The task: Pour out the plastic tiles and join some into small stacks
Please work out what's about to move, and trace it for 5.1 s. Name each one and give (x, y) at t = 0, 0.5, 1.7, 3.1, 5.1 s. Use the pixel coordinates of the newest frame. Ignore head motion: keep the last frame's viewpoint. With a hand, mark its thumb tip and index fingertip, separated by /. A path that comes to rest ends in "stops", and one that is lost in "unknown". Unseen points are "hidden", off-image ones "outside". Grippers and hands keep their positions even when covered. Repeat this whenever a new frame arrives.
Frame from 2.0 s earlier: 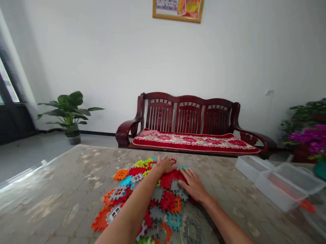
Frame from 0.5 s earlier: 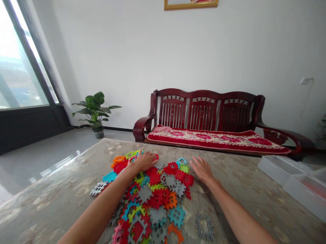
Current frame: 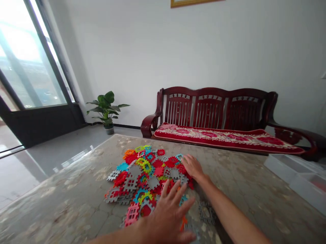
pile of colorful plastic tiles: (149, 182) (147, 185) (135, 182) (137, 180) (127, 176)
left hand: (190, 236)/(194, 199) outside/(188, 222) (170, 235)/(176, 205) (189, 221)/(189, 191) (165, 151)/(159, 150)
right hand: (182, 159)/(182, 156) (177, 167)/(178, 161) (187, 166)/(187, 162) (205, 170)/(201, 167) (204, 172)/(200, 169)

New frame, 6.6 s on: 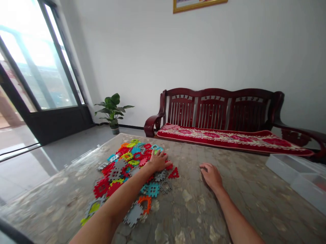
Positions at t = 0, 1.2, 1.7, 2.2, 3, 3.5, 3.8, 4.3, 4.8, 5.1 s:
pile of colorful plastic tiles: (130, 175) (134, 173) (130, 174) (128, 177) (128, 182) (128, 176) stops
left hand: (173, 163)/(170, 157) (142, 174)/(141, 162) (158, 184)/(158, 170) (171, 183)/(172, 169) (191, 190)/(192, 178) (183, 177)/(181, 168) (178, 175)/(177, 166) (180, 178)/(184, 174) (186, 181)/(187, 172) (185, 180)/(185, 171)
right hand: (204, 169)/(200, 168) (203, 171)/(200, 168) (206, 181)/(202, 173) (210, 185)/(206, 178) (212, 185)/(207, 180) (213, 185)/(208, 180) (213, 185)/(208, 180) (213, 186)/(208, 180) (216, 183)/(212, 176) (218, 182)/(215, 177)

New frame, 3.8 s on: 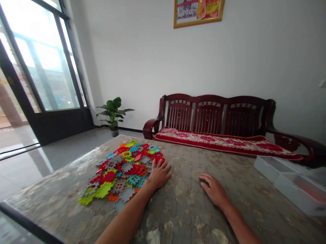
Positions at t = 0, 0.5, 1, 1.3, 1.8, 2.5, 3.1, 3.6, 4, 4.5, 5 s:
left hand: (171, 173)/(171, 166) (173, 176)/(178, 172) (178, 179)/(180, 171) (178, 178)/(178, 170) (179, 177)/(179, 170) (179, 178)/(179, 170) (179, 179)/(179, 171) (178, 180)/(179, 171) (178, 179)/(179, 172) (170, 167)/(173, 164) (152, 156)/(149, 152)
right hand: (203, 183)/(199, 179) (203, 183)/(198, 179) (206, 181)/(203, 175) stops

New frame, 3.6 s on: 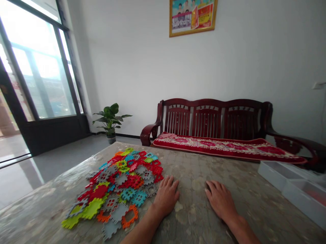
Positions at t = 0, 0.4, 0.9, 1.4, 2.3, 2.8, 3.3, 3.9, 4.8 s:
pile of colorful plastic tiles: (118, 186) (118, 186) (118, 186) (119, 183) (123, 185) (119, 178) (121, 182) stops
small cluster of plastic tiles: hidden hidden hidden hidden (170, 187) (166, 188) (172, 191) (171, 193) (191, 199)
left hand: (178, 192)/(179, 181) (178, 191)/(179, 183) (168, 177)/(172, 173) (149, 165)/(146, 160) (172, 169)/(171, 164) (163, 161)/(160, 158) (181, 168)/(181, 166) (163, 162)/(166, 160) (194, 204)/(192, 182)
right hand: (208, 190)/(207, 183) (208, 189)/(207, 183) (209, 189)/(207, 183) (209, 190)/(207, 183) (212, 186)/(208, 181) (213, 186)/(208, 183) (213, 189)/(208, 184) (214, 188)/(209, 183) (222, 180)/(217, 176)

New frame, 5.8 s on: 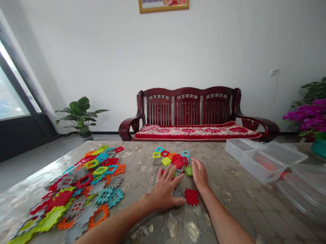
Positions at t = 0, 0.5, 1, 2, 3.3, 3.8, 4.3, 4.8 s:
small cluster of plastic tiles: (174, 173) (175, 167) (174, 165) (174, 165) (172, 164) (172, 165) (173, 165) (174, 169)
left hand: (184, 204)/(183, 175) (188, 188)/(191, 174) (127, 185)/(127, 172) (141, 192)/(139, 170) (158, 154)/(157, 152) (155, 152)/(155, 150) (164, 151)/(163, 149) (163, 149)/(164, 150)

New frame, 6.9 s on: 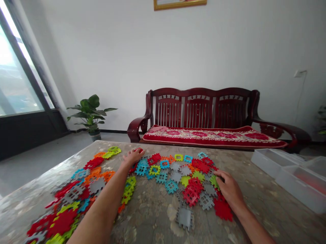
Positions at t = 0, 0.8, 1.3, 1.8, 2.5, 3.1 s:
pile of colorful plastic tiles: (81, 195) (81, 195) (81, 195) (77, 201) (71, 210) (71, 210)

